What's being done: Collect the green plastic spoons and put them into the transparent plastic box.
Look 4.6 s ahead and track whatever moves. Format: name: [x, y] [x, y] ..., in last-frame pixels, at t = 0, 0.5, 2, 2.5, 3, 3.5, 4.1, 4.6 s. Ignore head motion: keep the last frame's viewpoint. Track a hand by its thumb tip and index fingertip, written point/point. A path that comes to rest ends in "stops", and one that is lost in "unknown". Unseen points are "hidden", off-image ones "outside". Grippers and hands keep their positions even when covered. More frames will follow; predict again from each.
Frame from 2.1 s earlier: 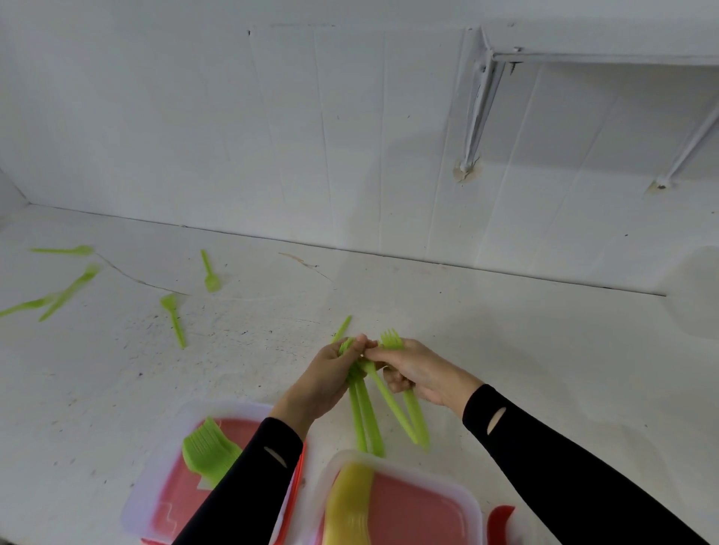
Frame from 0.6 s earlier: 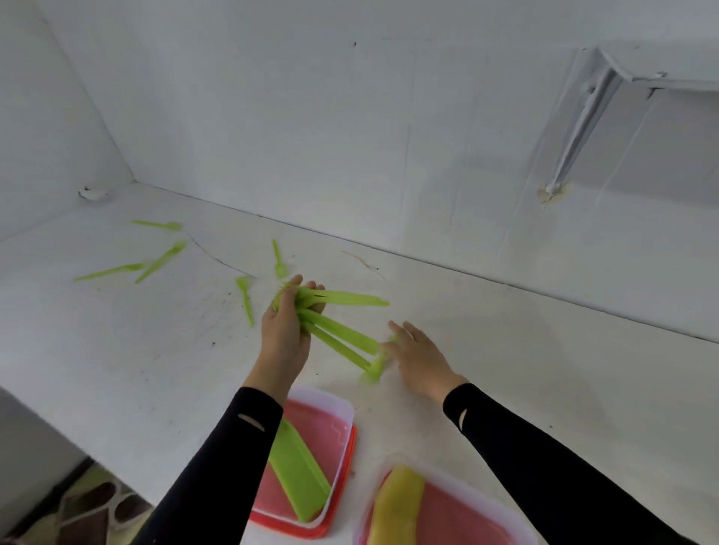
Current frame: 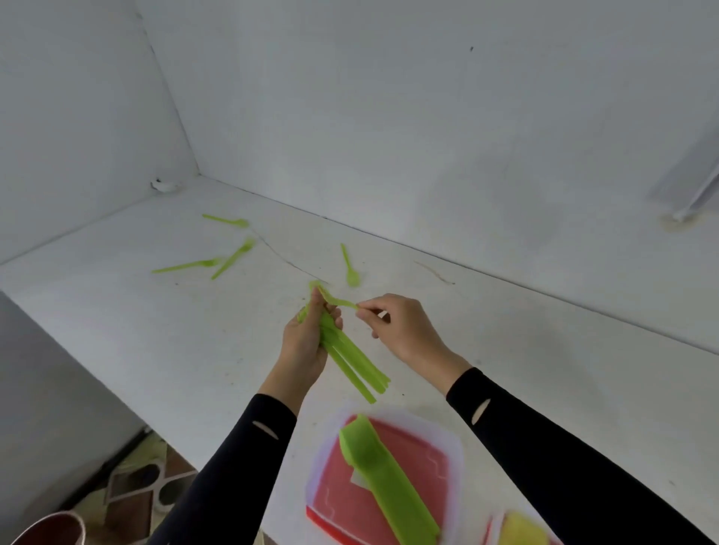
bunch of green plastic cutlery: [346, 352] [230, 311] [185, 230] [218, 217] [202, 302] [254, 319] [367, 333] [500, 383]
green plastic fork: [349, 265] [349, 265] [340, 251] [278, 224] hidden hidden hidden hidden
green plastic fork: [227, 220] [227, 220] [236, 225] [216, 242] hidden hidden hidden hidden
left hand: [316, 287]/[333, 300] [216, 262]/[221, 272] [237, 221]/[232, 219] [222, 215]/[220, 220] [250, 254]/[250, 264] [302, 262]/[306, 269] [421, 269]/[414, 288] [533, 324]/[522, 328]
right hand: [358, 311]/[356, 309] [228, 287]/[240, 305] [324, 254]/[341, 252] [279, 237]/[281, 239] [248, 248]/[263, 252] [316, 260]/[323, 265] [417, 290]/[428, 298] [544, 304]/[539, 318]

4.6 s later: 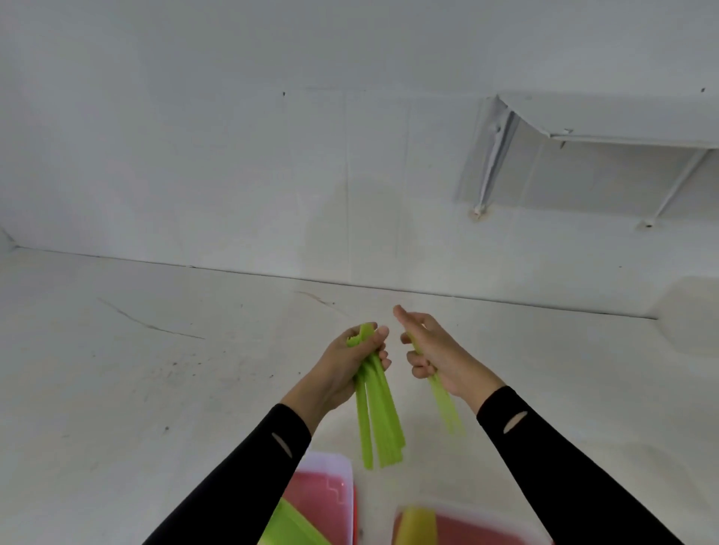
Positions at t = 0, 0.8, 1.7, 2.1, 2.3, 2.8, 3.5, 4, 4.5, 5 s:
bunch of green plastic cutlery: [376, 393] [458, 407] [429, 380] [413, 394] [379, 412] [231, 522] outside outside outside outside
square clear plastic box: [317, 500] [317, 500] [317, 500] [317, 500] [317, 500] [317, 500] [317, 500] [317, 500] [283, 530] [267, 541]
square red lid: [317, 510] [317, 510] [317, 510] [317, 510] [317, 510] [317, 510] [317, 510] [298, 529] [284, 506] [282, 501]
left hand: [389, 331]/[385, 336] [419, 344]/[422, 348] [376, 297]/[382, 322] [384, 341]/[381, 339] [368, 351]/[361, 344] [242, 395]/[251, 395] [244, 472]/[252, 479] [245, 454]/[252, 458] [229, 461]/[242, 464] [238, 463]/[235, 470]
right hand: [395, 310]/[398, 322] [422, 346]/[417, 356] [386, 401]/[386, 342] [381, 407]/[377, 353] [354, 409]/[368, 366] [270, 475]/[300, 459] [265, 536]/[315, 526] [277, 534]/[361, 491] [256, 516]/[317, 497] [274, 505]/[351, 480]

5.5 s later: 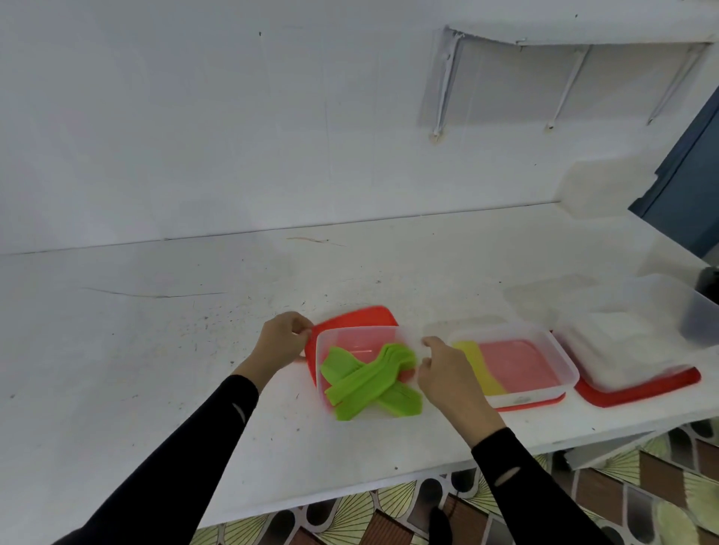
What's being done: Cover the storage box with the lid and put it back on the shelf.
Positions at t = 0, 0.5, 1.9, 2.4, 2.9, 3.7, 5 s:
square red lid: [352, 340] [360, 341] [358, 356] [359, 358] [359, 359] [352, 356] [352, 356]
small clear box with yellow cutlery: [511, 365] [511, 365] [511, 365] [511, 365] [511, 365] [514, 375] [487, 368]
small rectangular red lid: [508, 374] [508, 374] [508, 374] [508, 374] [508, 374] [478, 341] [490, 350]
left hand: [303, 332]/[309, 329] [309, 372]/[320, 362] [308, 355]/[308, 336] [310, 314]/[317, 325] [314, 322]/[318, 311] [436, 309]/[438, 312] [450, 347]/[433, 329]
right hand: [430, 363]/[425, 338] [432, 319]/[412, 322] [407, 350]/[409, 326] [399, 306]/[395, 330] [424, 305]/[416, 301] [583, 376]/[558, 353] [537, 334]/[528, 320]

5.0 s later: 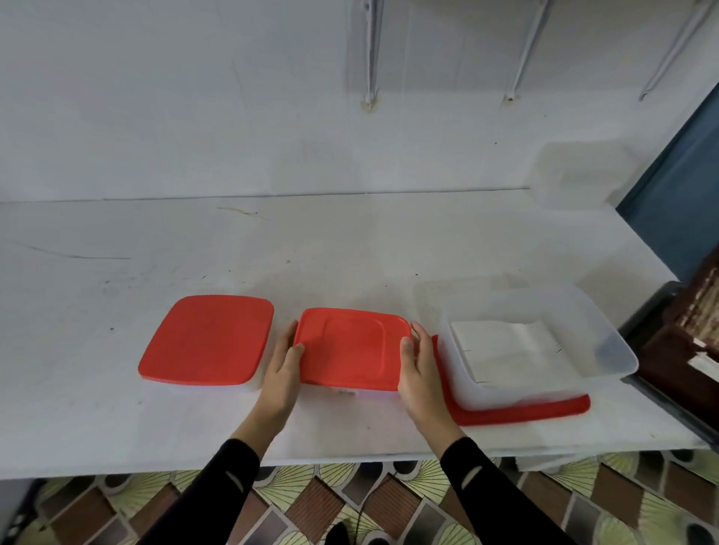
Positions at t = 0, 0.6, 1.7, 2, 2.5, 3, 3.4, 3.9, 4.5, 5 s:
small clear box with yellow cutlery: [353, 366] [352, 367] [334, 358] stops
small rectangular red lid: [353, 348] [352, 351] [331, 341] stops
large clear box with napkins: [528, 348] [528, 348] [515, 337] [506, 319] [516, 337] [521, 340] [520, 342] [502, 335] [461, 310] [461, 310]
large rectangular red lid: [511, 384] [511, 384] [482, 349] [503, 226] [537, 301] [536, 303] [532, 304] [509, 303] [470, 279] [470, 279]
gray storage box lid: [668, 376] [668, 376] [668, 376] [668, 376] [668, 376] [668, 376] [668, 376] [668, 376] [668, 376] [666, 400]
left hand: [302, 341]/[299, 319] [315, 298]/[323, 318] [428, 300]/[429, 300] [445, 244]/[448, 230] [475, 317]/[455, 292] [455, 300]/[439, 279] [449, 308]/[437, 283] [440, 260]/[444, 276] [409, 249]/[410, 237] [598, 341]/[593, 337]
right hand: [404, 337]/[409, 321] [404, 309]/[398, 335] [615, 300]/[599, 301] [596, 293]/[583, 272] [616, 270]/[572, 266] [605, 287]/[587, 268] [599, 299]/[585, 277] [558, 257]/[540, 272] [546, 260]/[538, 258] outside

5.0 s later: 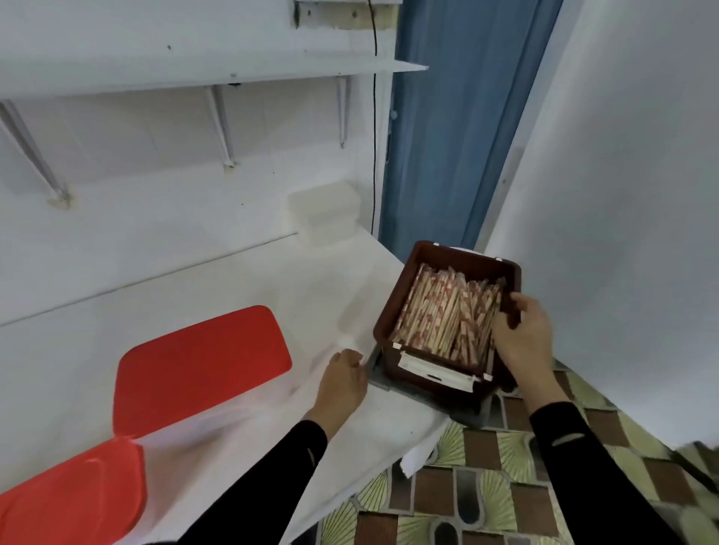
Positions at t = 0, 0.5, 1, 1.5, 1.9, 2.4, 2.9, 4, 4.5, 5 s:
brown storage box: [447, 320] [446, 311] [412, 316] [414, 334] [432, 340] [435, 351] [431, 350] [428, 348] [424, 340] [390, 291]
gray storage box lid: [425, 388] [391, 348] [353, 252] [427, 298] [442, 306] [445, 314] [439, 312] [424, 312] [429, 305] [377, 216]
left hand: [360, 363]/[359, 360] [342, 311]/[338, 308] [253, 281]/[244, 271] [341, 315]/[332, 306] [334, 292]/[327, 301] [331, 351]/[341, 343] [360, 338]/[321, 327] [471, 308]/[449, 285] [370, 287]/[350, 311] [257, 226]/[288, 248]
right hand: [498, 316]/[509, 300] [512, 307]/[501, 304] [461, 293]/[458, 289] [462, 273]/[458, 289] [469, 319]/[466, 330] [422, 310]/[414, 320] [418, 323]/[404, 316] [471, 292]/[484, 298] [481, 299]/[476, 331] [438, 186]/[428, 203]

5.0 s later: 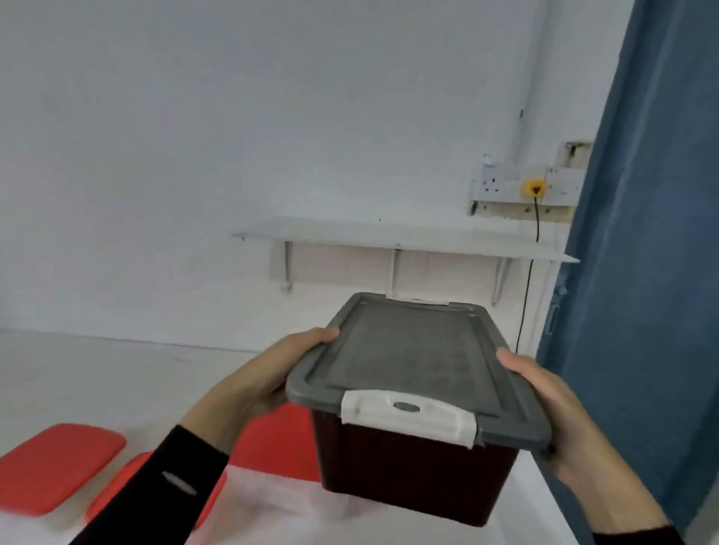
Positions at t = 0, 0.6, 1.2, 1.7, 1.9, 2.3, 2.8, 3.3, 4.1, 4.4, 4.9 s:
square clear plastic box: [65, 483] [65, 483] [65, 483] [65, 483] [65, 483] [65, 483] [65, 483] [65, 483] [65, 483] [76, 466] [314, 396]
square red lid: [54, 466] [54, 466] [54, 466] [54, 466] [54, 466] [54, 466] [54, 466] [54, 466] [54, 466] [84, 447] [310, 386]
small clear box with yellow cutlery: [166, 509] [166, 509] [166, 509] [166, 509] [166, 509] hidden hidden hidden [170, 511] [194, 455] [282, 340]
small rectangular red lid: [135, 483] [135, 483] [135, 483] [135, 483] [135, 483] [135, 483] hidden hidden [165, 488] [189, 432] [265, 315]
large clear box with napkins: [286, 478] hidden hidden [278, 445] [281, 425] [316, 255] [367, 191] [375, 197] [321, 212] stops
large rectangular red lid: [279, 444] [279, 444] [279, 444] [295, 435] [298, 415] [335, 230] [370, 170] [376, 171] hidden hidden [332, 181]
brown storage box: [416, 433] [273, 189] [274, 197] [274, 204] stops
gray storage box lid: [416, 360] [280, 141] [282, 161] [278, 162] stops
left hand: [338, 335]/[353, 359] [220, 129]/[235, 139] [224, 187]/[228, 189] [206, 487]/[255, 408] [235, 461]/[268, 383] [296, 282]/[276, 219] [394, 215]/[327, 193] [354, 233]/[355, 216] [30, 481]/outside [61, 458]/[48, 482] [262, 352]/[256, 336]
right hand: [491, 358]/[476, 368] [333, 136]/[323, 141] [338, 164]/[327, 175] [335, 412]/[338, 435] [350, 384]/[347, 410] [435, 201]/[409, 237] [402, 175]/[428, 159] [394, 199]/[412, 169] [206, 450]/[206, 464] [239, 418]/[232, 436] [328, 318]/[333, 309]

